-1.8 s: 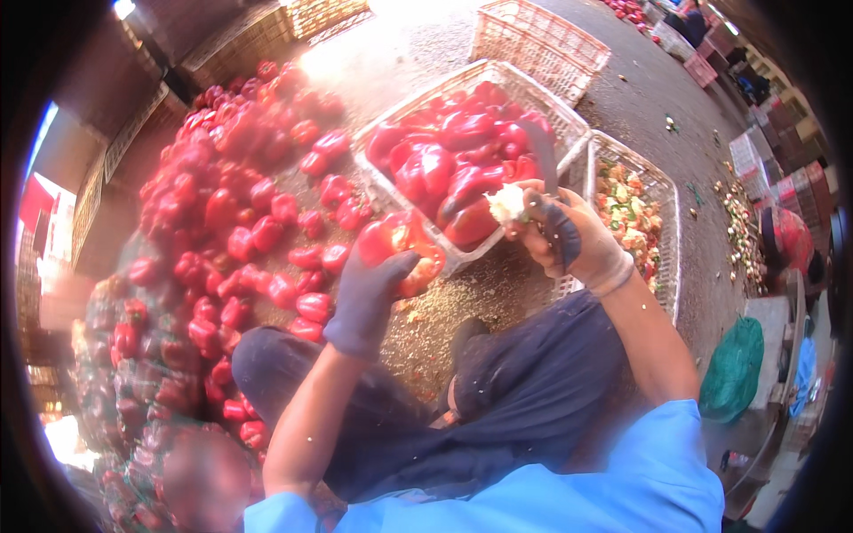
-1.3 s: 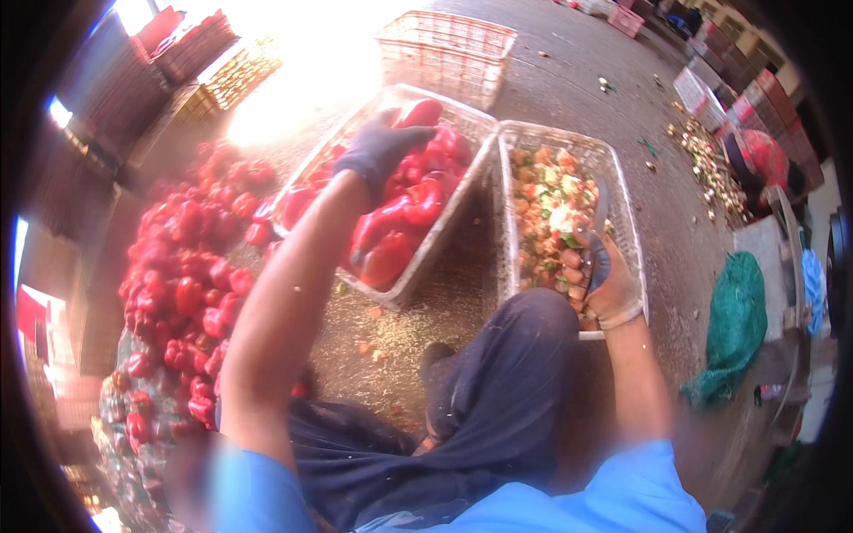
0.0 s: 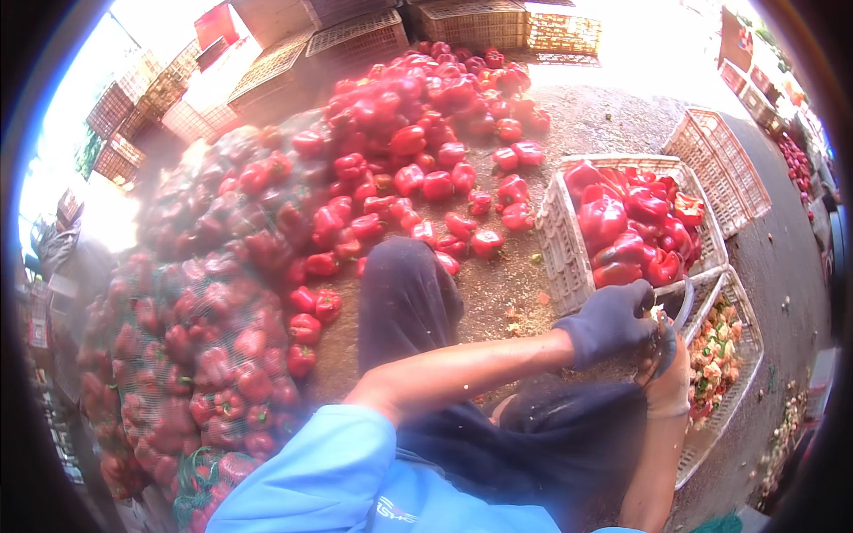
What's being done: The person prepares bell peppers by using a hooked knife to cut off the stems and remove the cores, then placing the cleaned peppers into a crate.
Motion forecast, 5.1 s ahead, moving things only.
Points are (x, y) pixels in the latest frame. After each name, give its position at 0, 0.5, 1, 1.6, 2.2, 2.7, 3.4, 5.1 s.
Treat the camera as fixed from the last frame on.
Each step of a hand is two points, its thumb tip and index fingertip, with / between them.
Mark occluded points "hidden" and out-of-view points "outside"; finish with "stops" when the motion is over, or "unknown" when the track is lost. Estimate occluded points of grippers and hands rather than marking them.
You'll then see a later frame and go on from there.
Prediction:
hooked knife: (684, 309) (686, 302) (769, 359) hidden hidden (747, 340) (569, 220) (745, 319)
long red bell pepper: hidden hidden hidden hidden (405, 135) (434, 146) (523, 195) (648, 171)
left hand: (652, 320)/(645, 302) (651, 322)/(650, 310) (621, 197)/(640, 173) (411, 156)/(414, 125) (418, 147)/(407, 130) (410, 120)/(431, 126) (493, 159)/(520, 164) (663, 146)/(654, 156)
right hand: (667, 319)/(654, 316) (670, 313)/(659, 328) (753, 368)/(754, 358) (723, 395)/(716, 384) (733, 392)/(730, 383) (734, 349)/(734, 342) (556, 233)/(540, 240) (719, 323)/(717, 320)

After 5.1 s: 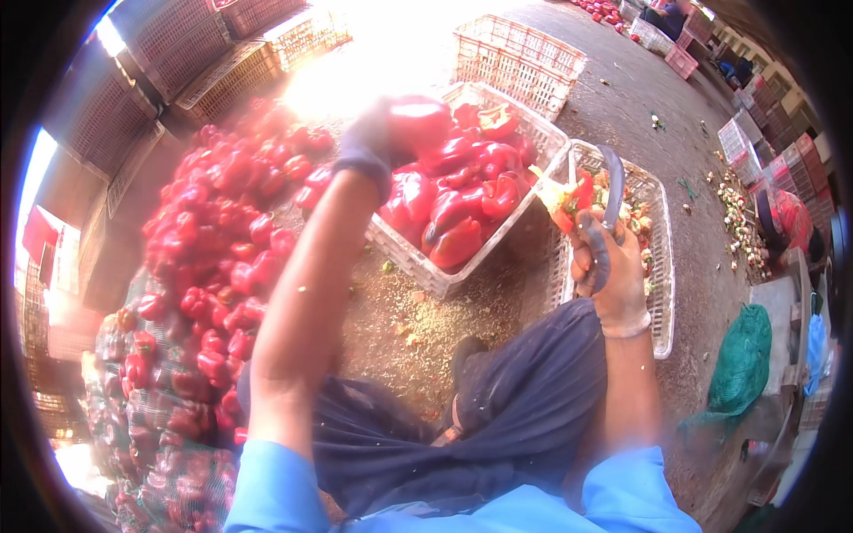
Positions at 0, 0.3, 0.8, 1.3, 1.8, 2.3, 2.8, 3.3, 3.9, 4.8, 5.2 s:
hooked knife: (613, 193) (589, 196) (527, 218) (491, 240) (470, 229) (465, 231) (498, 220) (508, 216) (492, 224) (691, 202) (663, 237)
long red bell pepper: (416, 127) (448, 167) (438, 162) stops
pepper top with stem and core: (565, 200) (546, 209) (495, 242) (471, 264) (457, 262) (459, 268) (466, 272) (468, 260) (483, 259) hidden hidden
left hand: (413, 92)/(416, 106) (438, 149)/(415, 156) (484, 240)/(467, 211) (448, 244)/(452, 239) (441, 248)/(449, 259) (455, 256)/(459, 263) (456, 253)/(461, 258) (448, 251)/(453, 257) (489, 281)/(486, 259) (473, 149)/(465, 139) (249, 281)/(234, 263)
right hand: (585, 219)/(582, 215) (564, 220)/(558, 219) (513, 255)/(515, 248) (481, 279)/(484, 269) (472, 272)/(470, 261) (466, 267)/(463, 260) (484, 263)/(477, 256) (499, 256)/(490, 248) (506, 265)/(487, 259) (670, 223)/(671, 207) (648, 268)/(639, 254)

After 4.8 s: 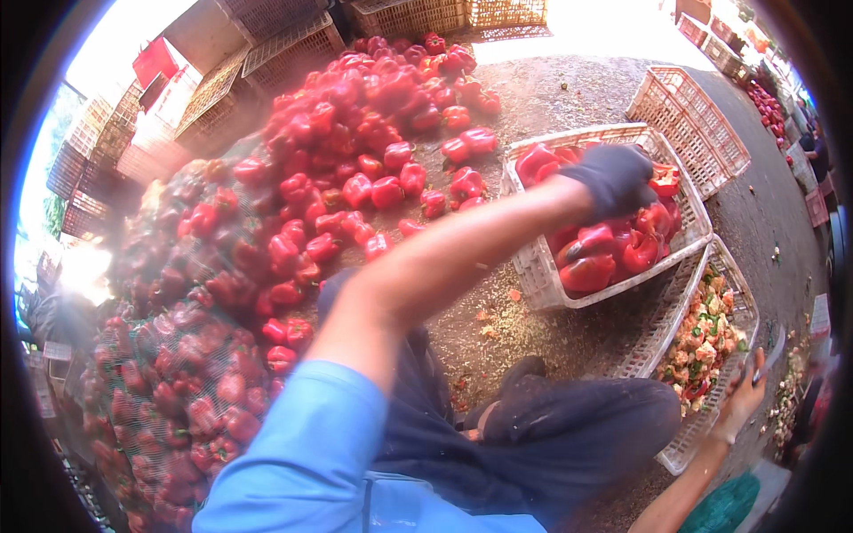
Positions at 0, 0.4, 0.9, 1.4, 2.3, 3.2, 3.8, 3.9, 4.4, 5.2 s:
hooked knife: (773, 353) (736, 369) (743, 360) (749, 336) (535, 230) (510, 247) (541, 235) (552, 236) (605, 227) (732, 219)
red bell pepper: (386, 192) (386, 192) (394, 192) (395, 173) (505, 225) (477, 212) (497, 244) (497, 242) (513, 247) (513, 277)
red pepper piece: hidden hidden hidden hidden hidden hidden hidden hidden (563, 244) (689, 218)
left hand: (649, 201)/(643, 186) (365, 197)/(357, 173) (392, 203)/(388, 180) (386, 167)/(397, 161) (513, 240)/(491, 197) (453, 191)/(461, 188) (481, 212)/(486, 204) (479, 217)/(484, 208) (497, 270)/(502, 226) (509, 260)/(531, 253)
right hand: (748, 361)/(756, 348) (711, 389)/(710, 372) (731, 375)/(713, 370) (721, 359)/(729, 346) (521, 270)/(549, 224) (498, 290)/(515, 260) (509, 263)/(530, 237) (512, 263)/(522, 245) (560, 254)/(560, 250) (701, 229)/(703, 233)

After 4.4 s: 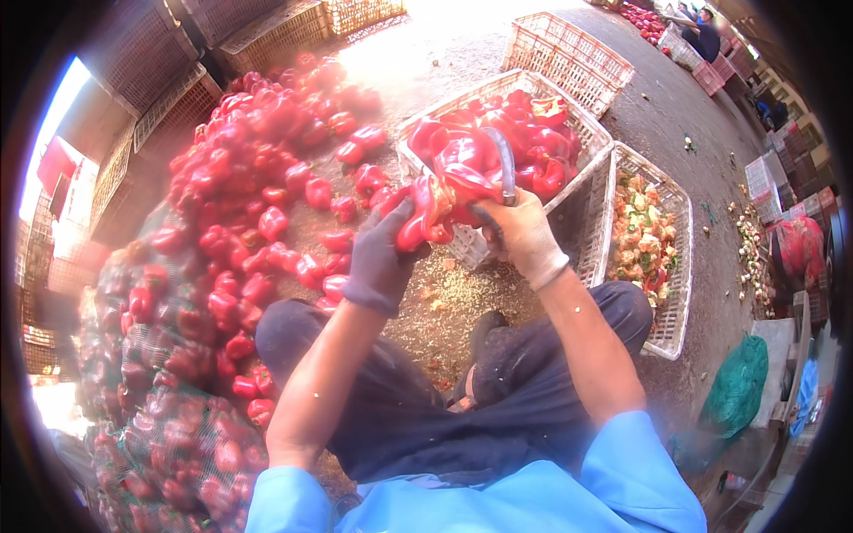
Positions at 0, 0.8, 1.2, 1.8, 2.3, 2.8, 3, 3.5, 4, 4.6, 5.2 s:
hooked knife: (507, 163) (627, 119) (570, 142) (491, 183) (505, 172) (488, 189) (491, 187) (504, 176) (585, 127) (579, 130) (530, 156)
red bell pepper: (429, 209) (436, 234) (450, 234) (463, 227) (474, 220) (476, 232) (473, 230) (470, 229) (557, 147) (555, 157) (515, 184)
red pepper piece: (473, 189) (585, 132) (550, 142) (545, 146) stops
red pepper half: hidden hidden hidden hidden hidden hidden hidden hidden (428, 164) (455, 118) (455, 116)
left hand: (423, 237)/(413, 195) (429, 220)/(448, 209) (442, 222)/(453, 210) (454, 243)/(446, 209) (458, 209)/(442, 183) (458, 196)/(459, 205) (452, 189)/(457, 195) (443, 181)/(449, 200) (400, 121)/(421, 127) (464, 107)/(450, 105) (534, 176)/(533, 179)
right hand: (475, 200)/(473, 198) (601, 137)/(604, 140) (566, 154)/(576, 139) (477, 210)/(490, 230) (488, 206)/(485, 220) (472, 226)/(474, 242) (471, 231)/(470, 227) (491, 222)/(488, 225) (564, 139)/(558, 159) (557, 159)/(558, 164) (520, 200)/(510, 185)

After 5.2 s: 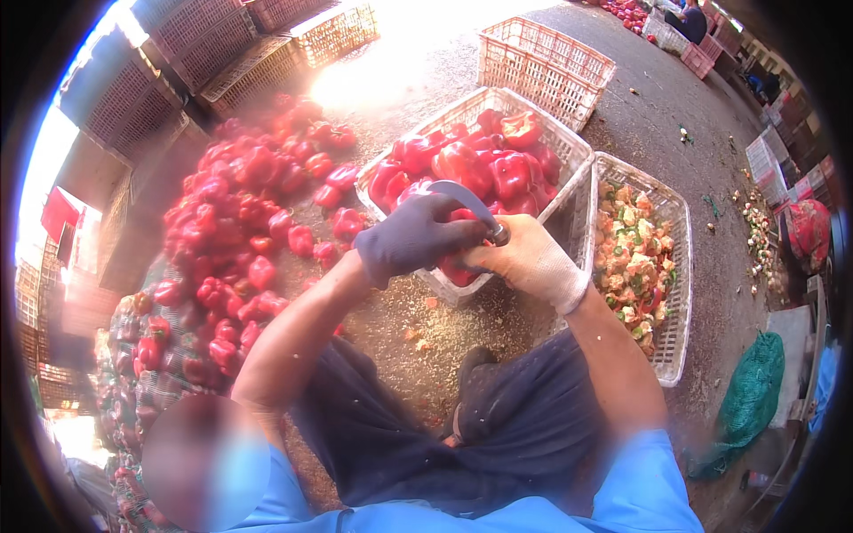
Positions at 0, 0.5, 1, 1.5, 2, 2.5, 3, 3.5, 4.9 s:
hooked knife: (473, 204) (483, 192) (518, 167) (499, 175) (610, 174) (665, 280) (652, 277) (633, 221) (460, 224)
red bell pepper: (462, 235) (462, 252) (464, 236) (466, 247) (446, 207) hidden hidden hidden hidden
pale pepper core: hidden hidden (482, 198) (474, 197) (578, 197) hidden hidden hidden hidden
dark-patched red bell pepper: (463, 223) (463, 223) (463, 223) (463, 223) (463, 223) (463, 223) (468, 234) (465, 222) (399, 267)
left hand: (480, 226)/(485, 224) (459, 211)/(466, 213) (447, 199)/(458, 209) (469, 228)/(480, 222) (462, 181)/(467, 189) (482, 231)/(487, 207) (463, 243)/(462, 227) (463, 198)/(455, 203) (408, 279)/(393, 248)
right hand: (462, 257)/(455, 238) (464, 232)/(468, 247) (497, 183)/(496, 218) (479, 196)/(472, 212) (590, 193)/(583, 207) (652, 274)/(643, 278) (637, 289)/(621, 287) (610, 248)/(602, 238) (443, 276)/(440, 223)

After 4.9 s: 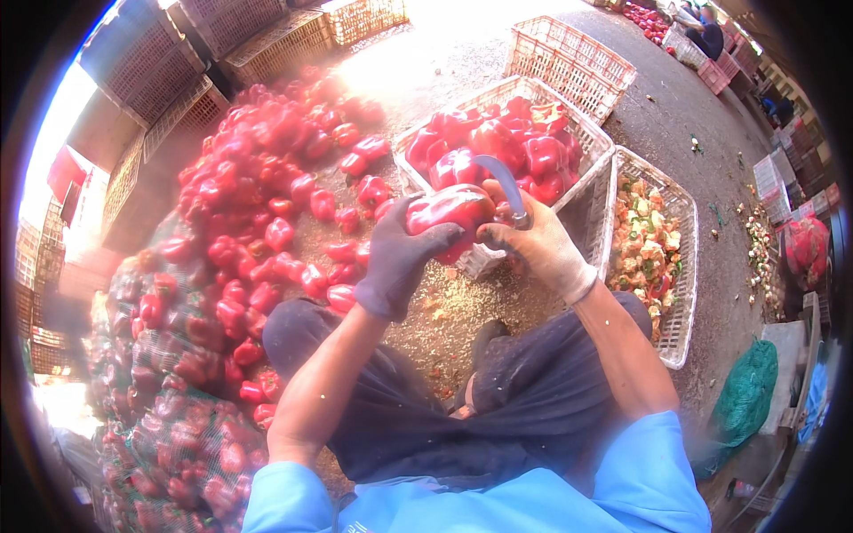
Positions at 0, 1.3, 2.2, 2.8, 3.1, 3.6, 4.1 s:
hooked knife: (507, 184) (460, 196) (464, 197) (469, 196) (517, 190) (500, 169) (558, 155)
dark-patched red bell pepper: (448, 216) (449, 207) (452, 206) (432, 194) (432, 196) (464, 210) (501, 187)
left hand: (460, 225)/(441, 201) (454, 221)/(433, 207) (446, 218)/(433, 203) (426, 197)/(420, 183) (425, 193)/(416, 181) (462, 208)/(456, 189) (486, 193)/(482, 173)
right hand: (488, 229)/(486, 182) (484, 231)/(479, 178) (491, 230)/(486, 176) (499, 230)/(488, 187) (505, 217)/(502, 192) (493, 202)/(482, 189) (532, 166)/(527, 178)

